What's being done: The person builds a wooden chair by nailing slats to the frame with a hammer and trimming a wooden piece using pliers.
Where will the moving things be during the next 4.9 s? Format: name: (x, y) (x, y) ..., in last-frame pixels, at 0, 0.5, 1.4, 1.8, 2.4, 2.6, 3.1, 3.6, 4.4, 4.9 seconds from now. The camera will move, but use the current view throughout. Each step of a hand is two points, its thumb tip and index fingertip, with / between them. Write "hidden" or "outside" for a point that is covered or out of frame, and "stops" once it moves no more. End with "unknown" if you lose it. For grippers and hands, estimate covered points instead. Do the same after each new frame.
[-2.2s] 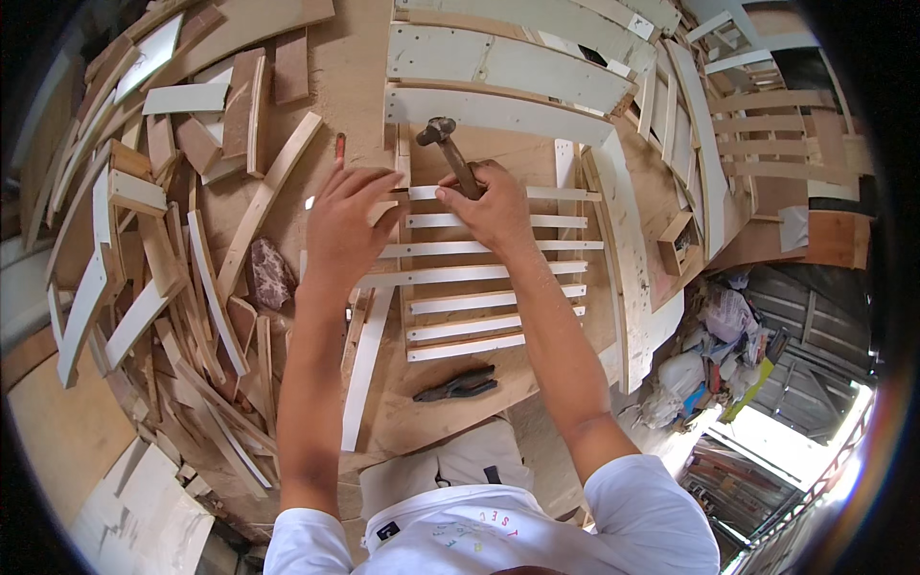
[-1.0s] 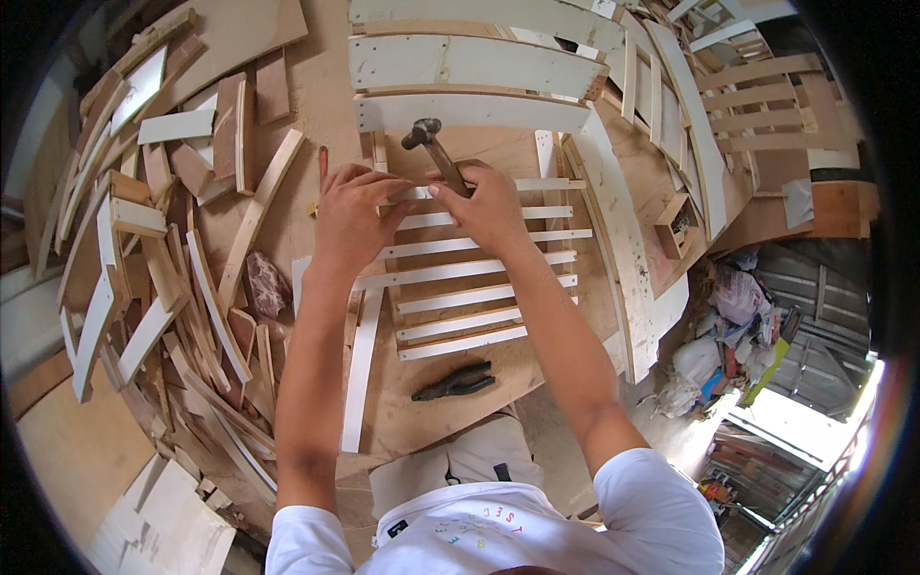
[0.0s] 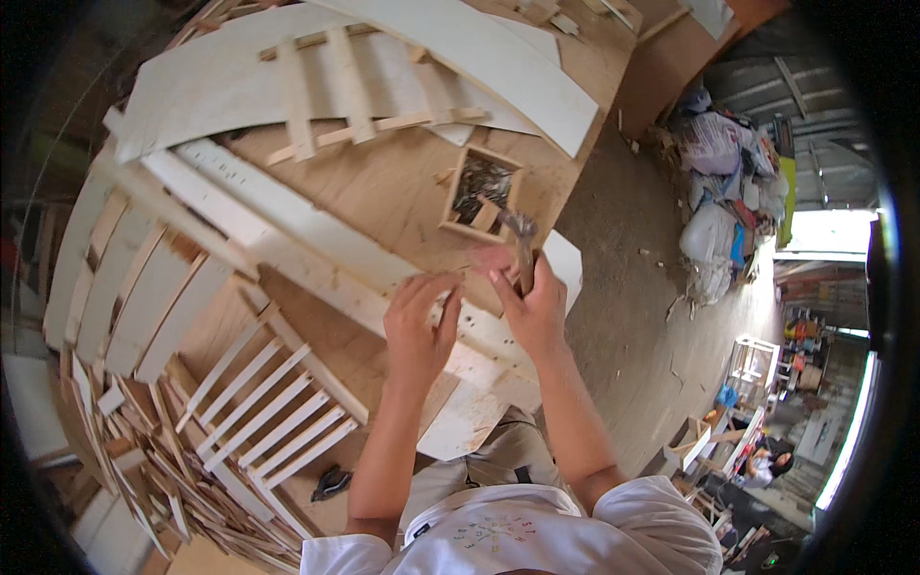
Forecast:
hammer: (522, 247) (501, 187) (485, 182) (464, 195) (529, 195) (454, 269) (239, 383) (198, 354) (200, 350) (199, 386)
small nail: hidden hidden hidden hidden hidden (408, 320) (276, 370) (194, 398) (208, 391) (210, 389)
left hand: (455, 296)/(457, 280) (472, 220)/(474, 203) (469, 212)/(471, 193) (464, 212)/(463, 189) (478, 250)/(476, 231) (403, 328)/(402, 316) (212, 431)/(201, 427) (196, 401)/(186, 400) (214, 396)/(196, 392) (215, 392)/(199, 392)
right hand: (495, 273)/(513, 274) (505, 210)/(516, 196) (498, 199)/(507, 185) (495, 205)/(497, 187) (487, 235)/(506, 237) (408, 324)/(437, 317) (239, 418)/(255, 413) (211, 387)/(217, 374) (214, 387)/(218, 374) (204, 405)/(205, 379)

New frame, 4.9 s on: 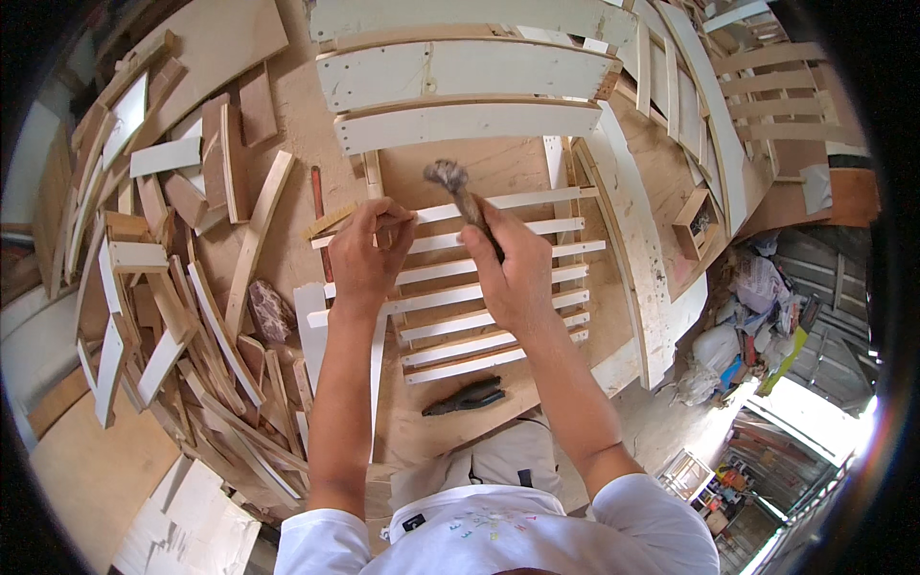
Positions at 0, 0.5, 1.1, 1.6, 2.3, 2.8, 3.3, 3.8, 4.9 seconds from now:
hammer: (464, 201) (449, 233) (439, 234) (469, 223) (434, 234) (457, 227) (434, 236) (431, 235) (435, 178)
left hand: (410, 225)/(397, 211) (413, 224)/(397, 209) (411, 226)/(395, 212) (415, 221)/(401, 204) (412, 222)/(401, 209) (419, 224)/(406, 193) (418, 227)/(404, 185) (417, 226)/(401, 194) (414, 225)/(401, 202)
right hand: (464, 228)/(470, 199) (457, 267)/(455, 218) (458, 270)/(457, 219) (473, 255)/(480, 208) (448, 268)/(445, 217) (462, 262)/(468, 208) (448, 273)/(444, 223) (451, 273)/(441, 222) (428, 214)/(438, 210)

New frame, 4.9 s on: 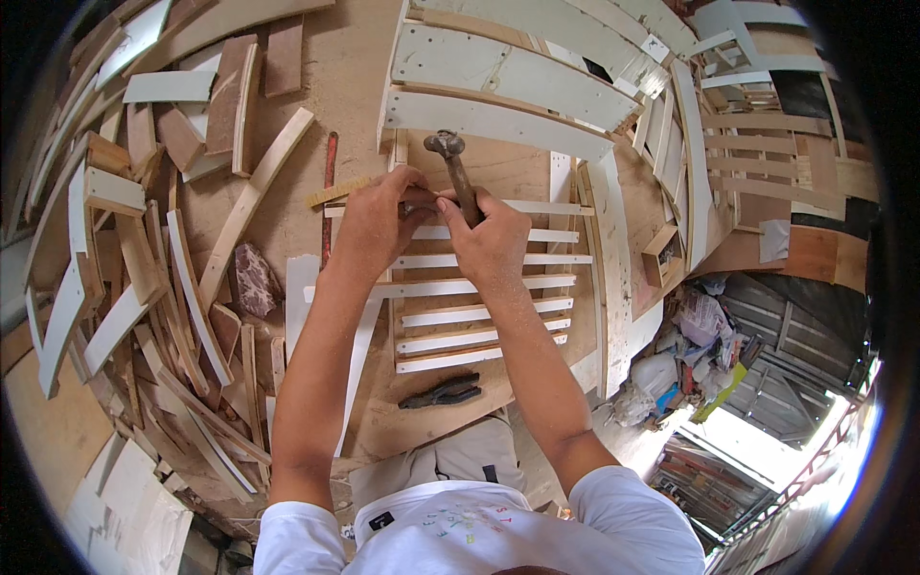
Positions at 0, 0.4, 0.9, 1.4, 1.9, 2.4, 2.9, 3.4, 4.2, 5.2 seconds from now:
hammer: (456, 170) (461, 165) (482, 223) (458, 219) (455, 225) (458, 245) (465, 243) (487, 217) (485, 219) (463, 225)
white-faced wooden slat: (453, 204) (458, 205) (452, 204) (476, 202) (469, 203) (462, 205) (460, 206) (452, 205) (454, 209) (480, 205)
right hand: (443, 202)/(451, 201) (446, 199)/(453, 198) (478, 261)/(493, 215) (462, 258)/(477, 215) (460, 259)/(473, 216) (491, 267)/(461, 242) (492, 254)/(470, 225) (486, 251)/(482, 204) (483, 258)/(487, 215) (463, 263)/(476, 222)

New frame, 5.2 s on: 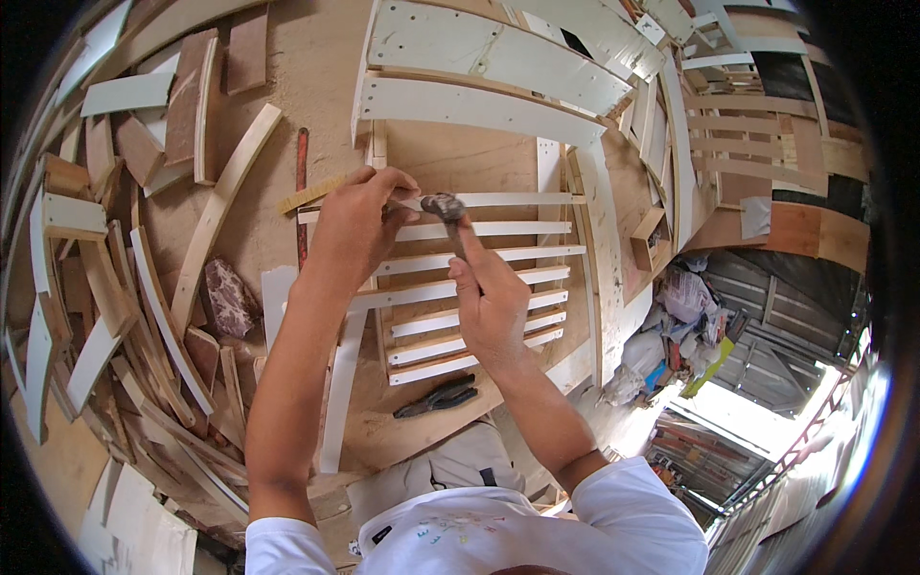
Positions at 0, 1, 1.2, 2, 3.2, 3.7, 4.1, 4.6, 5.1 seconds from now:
hammer: (450, 223) (500, 237) (515, 248) (506, 283) (478, 420) (476, 400) (463, 424) (467, 412) hidden
white-faced wooden slat: (467, 200) (444, 200) (450, 198) (449, 191) (469, 196) stops
left hand: (411, 215)/(408, 188) (418, 216)/(414, 179) (423, 218)/(430, 182) (389, 205)/(416, 178) (454, 458)/(442, 446) (415, 462)/(408, 449) (361, 483)/(356, 471) (380, 475)/(377, 462) (442, 369)/(455, 356)
right hand: (453, 264)/(464, 219) (479, 272)/(499, 228) (505, 281)/(510, 240) (505, 312)/(501, 274) (477, 431)/(475, 413) (470, 411)/(474, 401) (460, 439)/(459, 424) (473, 424)/(470, 406) (515, 337)/(517, 321)

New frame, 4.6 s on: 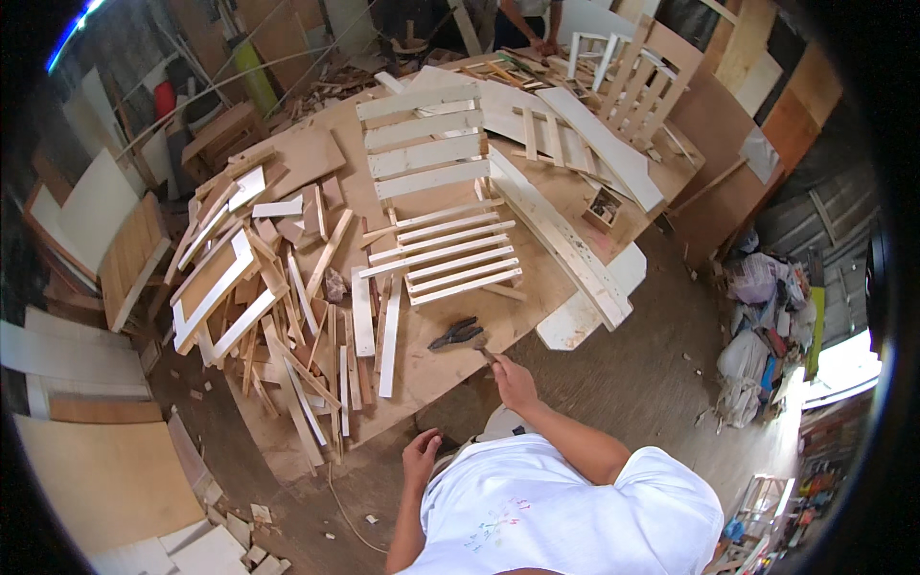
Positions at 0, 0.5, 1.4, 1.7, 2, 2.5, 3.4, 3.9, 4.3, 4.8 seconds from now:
hammer: (489, 356) hidden hidden hidden hidden hidden (464, 312) stops
white-faced wooden slat: (434, 217) (434, 217) (430, 237) (431, 244) (426, 249) (441, 242) (436, 218) (454, 164) (441, 169) (470, 261)
left hand: (438, 438)/(437, 432) (443, 298)/(448, 289) (495, 221)/(479, 227) (496, 221)/(478, 229) (495, 219)/(477, 229) (481, 216)/(463, 231) (467, 215)/(453, 220) (462, 160)/(450, 185) (436, 162)/(449, 196) (453, 276)/(465, 307)
right hand: (496, 366)/(495, 358) (486, 278)/(483, 267) (496, 228)/(508, 219) (495, 229)/(504, 223) (494, 229)/(502, 221) (493, 231)/(498, 229) (494, 223)/(498, 227) (491, 225)/(493, 232) (496, 214)/(502, 208) (496, 253)/(497, 243)

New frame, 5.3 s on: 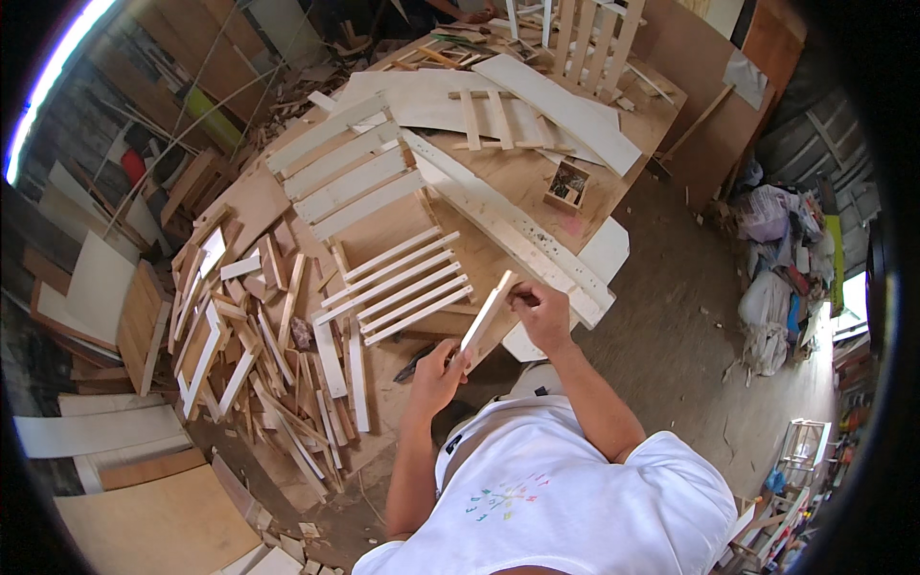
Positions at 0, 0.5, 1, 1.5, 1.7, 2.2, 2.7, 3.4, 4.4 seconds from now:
white-faced wooden slat: (486, 316) (531, 247) (521, 194) (529, 209) stops
left hand: (466, 346)/(468, 353) (515, 230)/(513, 225) (489, 363)/(493, 360) (466, 380)/(472, 375) (443, 403)/(449, 396) (390, 423)/(372, 415) (358, 443)/(336, 442) (346, 469)/(334, 466) (348, 482)/(337, 483)
right hand: (512, 299)/(511, 292) (543, 273)/(535, 276) (546, 246)/(544, 224) (468, 349)/(457, 333) (450, 343)/(442, 324) (465, 361)/(451, 341) (466, 370)/(447, 350) (458, 370)/(441, 344) (428, 322)/(436, 289)

